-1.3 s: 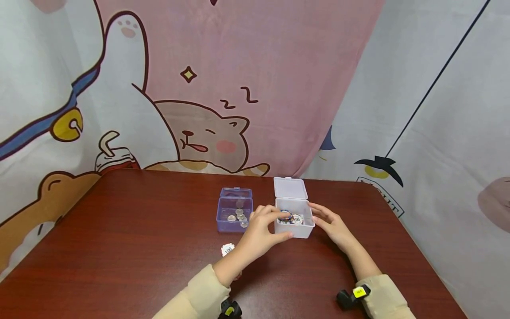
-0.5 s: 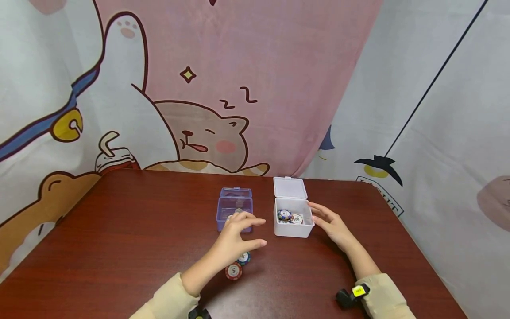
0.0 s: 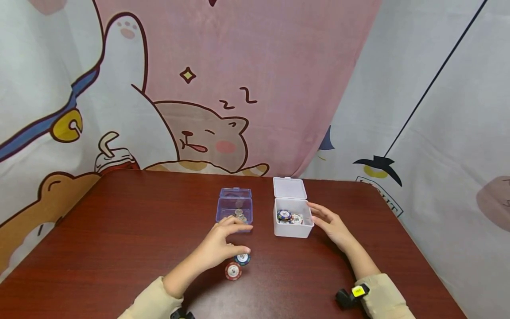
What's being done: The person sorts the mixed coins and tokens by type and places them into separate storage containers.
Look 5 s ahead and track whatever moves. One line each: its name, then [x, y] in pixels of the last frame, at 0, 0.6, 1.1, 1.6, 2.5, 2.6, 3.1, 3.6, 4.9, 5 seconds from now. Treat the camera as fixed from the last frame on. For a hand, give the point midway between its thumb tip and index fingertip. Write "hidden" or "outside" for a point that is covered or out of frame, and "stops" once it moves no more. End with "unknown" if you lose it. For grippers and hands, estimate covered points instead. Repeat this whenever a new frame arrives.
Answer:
white poker chip with red marks: [228, 250] [228, 250] [228, 250] [228, 251] [227, 249] [227, 247] [234, 245] [251, 242] [284, 213] [286, 212]
left hand: [257, 240] [238, 247] [235, 249] [236, 252] [236, 252] [236, 250] [243, 249] [260, 244] [294, 215] [295, 213]

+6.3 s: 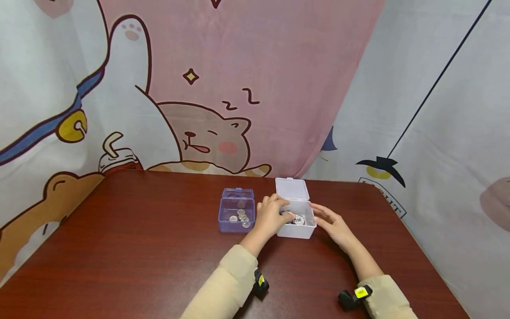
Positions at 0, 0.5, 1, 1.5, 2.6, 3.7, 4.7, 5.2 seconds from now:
blue poker chip: [245, 258] [245, 258] [245, 258] [245, 258] [245, 255] [245, 257] [252, 254] [262, 245]
left hand: [298, 210] [295, 206] [289, 217] [280, 233] [257, 254] [255, 259] [262, 256] [272, 247]

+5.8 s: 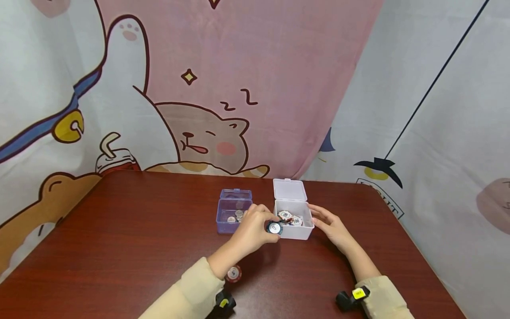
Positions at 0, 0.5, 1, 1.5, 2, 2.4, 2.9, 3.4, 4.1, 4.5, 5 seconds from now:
blue poker chip: [274, 228] [285, 216] [288, 210] [287, 211] [286, 214] stops
left hand: [285, 230] [295, 218] [298, 212] [297, 212] [298, 210] [301, 207] [300, 212] [286, 221] [270, 246] [258, 256] [250, 267]

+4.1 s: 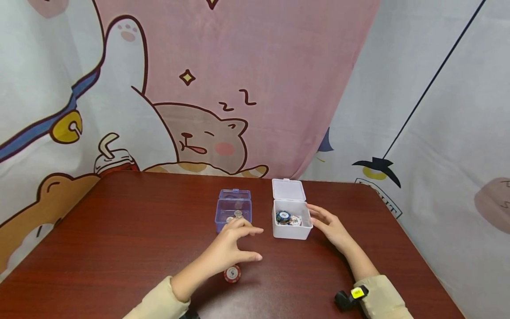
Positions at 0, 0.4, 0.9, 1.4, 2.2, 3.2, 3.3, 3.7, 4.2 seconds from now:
red poker chip: [232, 274] [232, 274] [232, 274] [232, 274] [231, 274] [230, 273] [230, 273] [235, 269] [251, 261]
left hand: [268, 246] [257, 256] [249, 267] [244, 274] [239, 279] [238, 277] [238, 277] [244, 273] [261, 264]

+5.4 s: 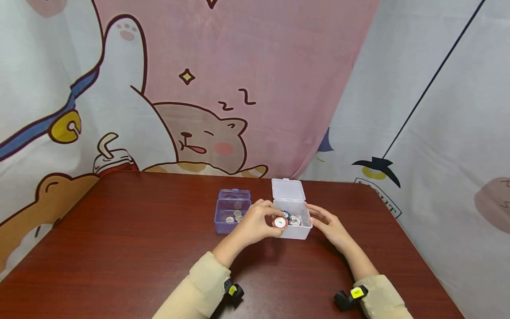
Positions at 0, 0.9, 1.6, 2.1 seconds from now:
red poker chip: [280, 222] [285, 212] stops
left hand: [289, 225] [295, 213] stops

